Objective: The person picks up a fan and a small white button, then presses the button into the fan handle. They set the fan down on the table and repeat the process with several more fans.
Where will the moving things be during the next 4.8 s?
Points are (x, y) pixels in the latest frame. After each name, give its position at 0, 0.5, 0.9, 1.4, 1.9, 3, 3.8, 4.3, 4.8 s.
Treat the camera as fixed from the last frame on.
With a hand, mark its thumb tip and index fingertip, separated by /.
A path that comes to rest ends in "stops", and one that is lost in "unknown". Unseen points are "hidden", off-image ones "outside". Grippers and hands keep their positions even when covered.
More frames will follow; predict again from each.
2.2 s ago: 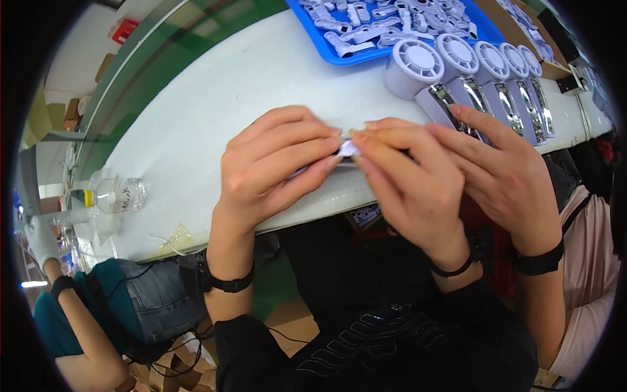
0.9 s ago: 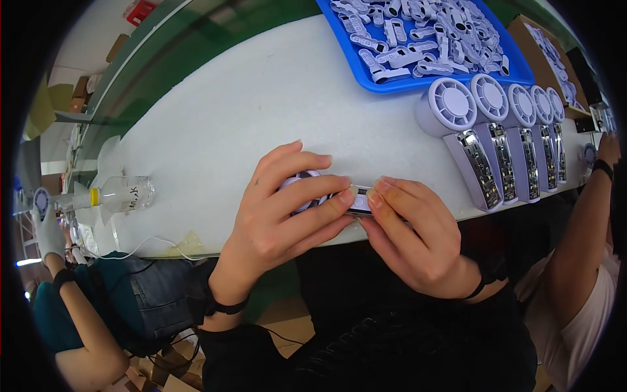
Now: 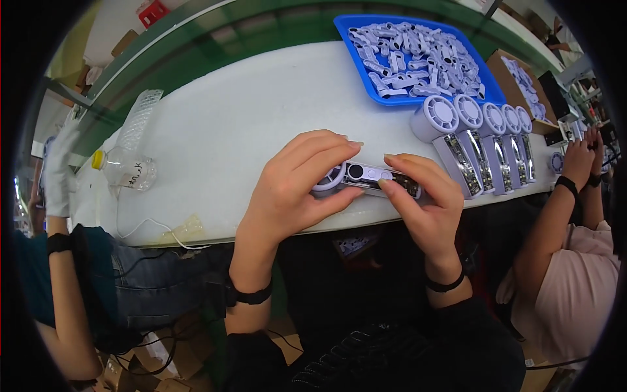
lavender handheld fan: (353, 178) (353, 181) (351, 181) (356, 183) (364, 190) (361, 187) (360, 184) (375, 204) (348, 278)
small white button piece: (366, 174) (363, 177) (363, 178) (367, 175) (374, 184) (372, 182) (373, 177) (401, 233) hidden
left hand: (353, 190)/(355, 150) (353, 188)/(354, 153) (352, 188)/(350, 159) (343, 182)/(349, 162) (345, 186)/(350, 176) (347, 192)/(358, 173) (344, 184)/(354, 163) (379, 238)/(372, 213) (380, 310)/(389, 254)
right hand: (381, 188)/(386, 163) (380, 180)/(384, 167) (367, 189)/(369, 171) (371, 184)/(369, 168) (374, 192)/(375, 179) (378, 190)/(377, 177) (376, 194)/(380, 170) (391, 245)/(392, 203) (357, 305)/(355, 271)

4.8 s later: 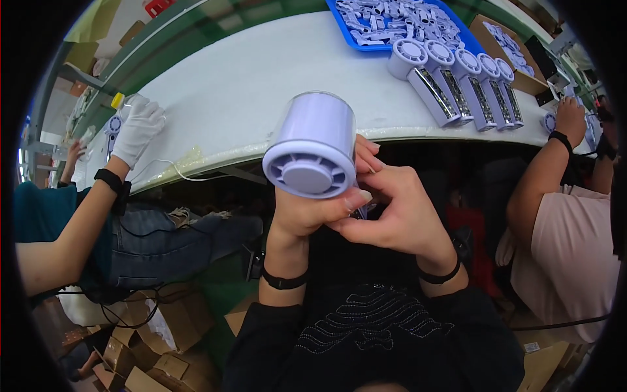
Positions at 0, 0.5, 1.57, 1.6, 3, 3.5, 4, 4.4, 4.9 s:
lavender handheld fan: (318, 162) (348, 157) (337, 147) (335, 149) (208, 93) stops
lavender handheld fan: hidden hidden hidden hidden (401, 82) (381, 96) (334, 110) (332, 121) (334, 130)
small white button piece: hidden hidden (349, 182) (347, 183) (201, 96) stops
small white button piece: hidden hidden hidden hidden hidden (374, 22) (345, 94) (340, 101) (341, 109)
left hand: (353, 198)/(367, 162) (374, 191)/(378, 153) (301, 177)/(386, 147) (299, 177)/(383, 145) (280, 60)/(261, 32) (359, 102)/(358, 55) (324, 109)/(323, 74) (331, 108)/(333, 92) (327, 117)/(330, 103)
right hand: (339, 221)/(337, 186) (346, 225)/(349, 198) (339, 206)/(352, 188) (337, 206)/(350, 187) (390, 29)/(385, 26) (373, 23)/(371, 4) (349, 98)/(346, 87) (354, 116)/(348, 99) (357, 120)/(349, 104)

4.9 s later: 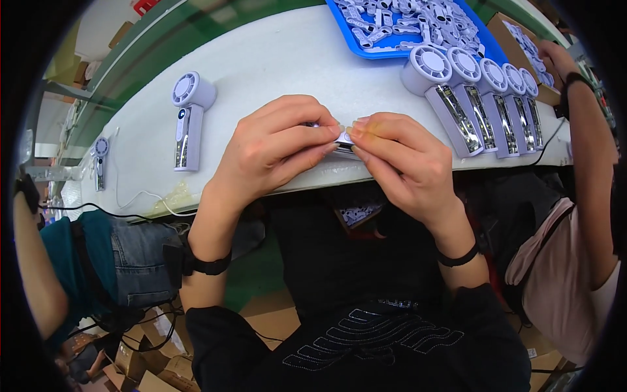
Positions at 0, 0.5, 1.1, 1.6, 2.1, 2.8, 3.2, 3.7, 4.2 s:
lavender handheld fan: (335, 145) (336, 155) (339, 126) (322, 148) (342, 162) (329, 149) (342, 148) (336, 173) (335, 170)
small white button piece: (344, 137) (344, 141) (347, 118) (365, 210) hidden hidden hidden hidden hidden
left hand: (327, 146)/(330, 131) (325, 155)/(330, 136) (330, 140)/(332, 102) (362, 186)/(368, 131) (394, 246)/(400, 162) (338, 208)/(371, 164) (337, 221)/(399, 166) (374, 266)/(389, 196) (342, 271)/(392, 178)
right hand: (363, 149)/(353, 133) (360, 159)/(357, 139) (361, 147)/(362, 118) (385, 239)/(408, 219) (340, 255)/(349, 216) (321, 238)/(326, 208) (326, 240)/(347, 225) (314, 291)/(330, 243) (319, 267)/(338, 248)

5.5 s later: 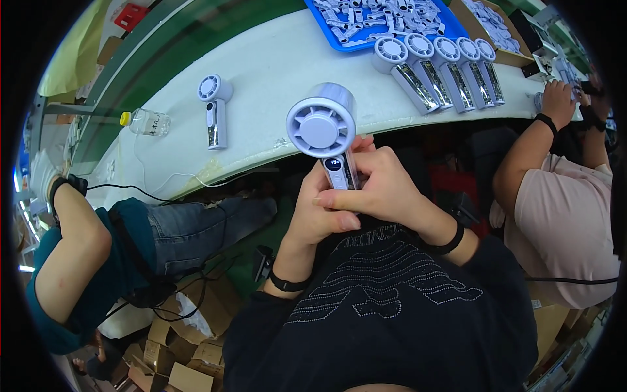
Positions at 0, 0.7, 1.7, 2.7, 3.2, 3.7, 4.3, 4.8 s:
lavender handheld fan: (328, 139) (319, 147) (310, 160) (307, 172) (305, 164) (318, 159) (308, 161) (325, 150)
small white button piece: (337, 172) (329, 176) (324, 194) (327, 203) (328, 205) (330, 200) (321, 197) (330, 174)
left hand: (358, 222)/(358, 141) (334, 190)/(348, 146) (346, 239)/(356, 149) (327, 200)/(351, 161) (329, 186)/(342, 160) (342, 242)/(335, 146) (340, 220)/(318, 144) (358, 236)/(343, 144)
right hand: (320, 203)/(335, 186) (321, 202)/(339, 184) (326, 218)/(332, 197) (324, 227)/(333, 202) (316, 230)/(324, 197) (311, 219)/(319, 191) (313, 222)/(323, 200) (314, 208)/(323, 197)

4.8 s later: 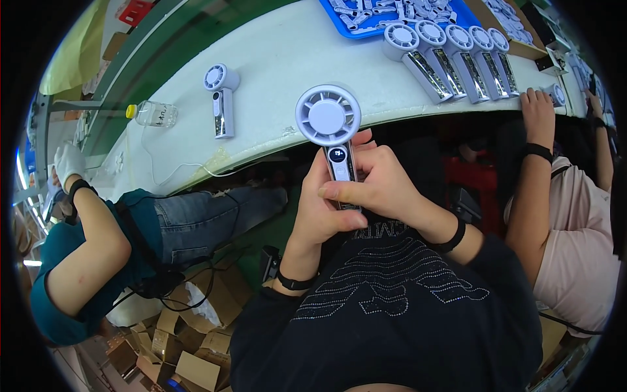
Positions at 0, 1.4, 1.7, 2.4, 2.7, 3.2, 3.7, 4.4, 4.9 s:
lavender handheld fan: (333, 139) (284, 164) (283, 163) (278, 178) (282, 179) (285, 177) (276, 197) (286, 178) (251, 94)
small white button piece: (339, 164) (303, 195) (308, 195) (308, 211) (312, 217) (315, 215) (306, 221) (321, 206) (274, 143)
left hand: (366, 229)/(353, 133) (272, 175)/(322, 155) (289, 175)/(321, 152) (291, 200)/(317, 161) (299, 201)/(322, 173) (299, 198)/(327, 168) (282, 248)/(309, 174) (309, 204)/(322, 157) (277, 94)/(240, 74)
right hand: (322, 198)/(332, 187) (310, 221)/(317, 199) (311, 217)/(316, 193) (312, 231)/(322, 206) (313, 234)/(325, 211) (319, 234)/(326, 210) (321, 236)/(310, 185) (320, 225)/(316, 186) (322, 65)/(330, 48)

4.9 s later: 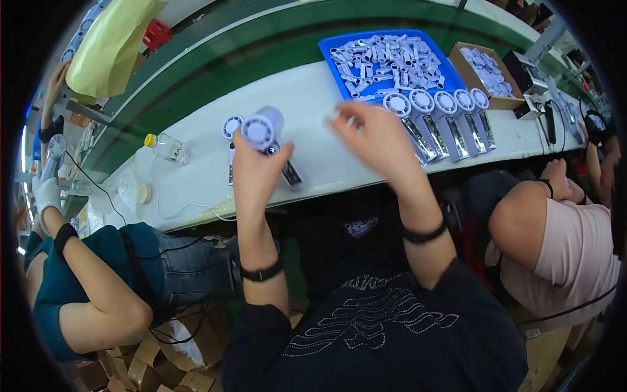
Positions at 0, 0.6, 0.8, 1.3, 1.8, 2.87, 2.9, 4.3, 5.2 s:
lavender handheld fan: (269, 145) (259, 131) stops
lavender handheld fan: (406, 122) (406, 122) (396, 132) (332, 152) (334, 151) (330, 157) (331, 156) (340, 153) (333, 154)
small white button piece: (289, 194) (254, 136) stops
left hand: (293, 148)/(260, 124) (361, 141)/(357, 96) (388, 145)/(387, 102) (330, 165)/(309, 130) (334, 163)/(312, 131) (334, 157)/(332, 130) (335, 157)/(334, 133) (331, 161)/(334, 150) (336, 164)/(334, 146)
right hand: (336, 127)/(342, 111) (364, 87)/(368, 80) (367, 87)/(370, 82) (370, 85)/(370, 76) (379, 89)/(380, 83) (352, 152)/(345, 141) (351, 153)/(345, 141) (352, 163)/(349, 149) (353, 163)/(351, 148)

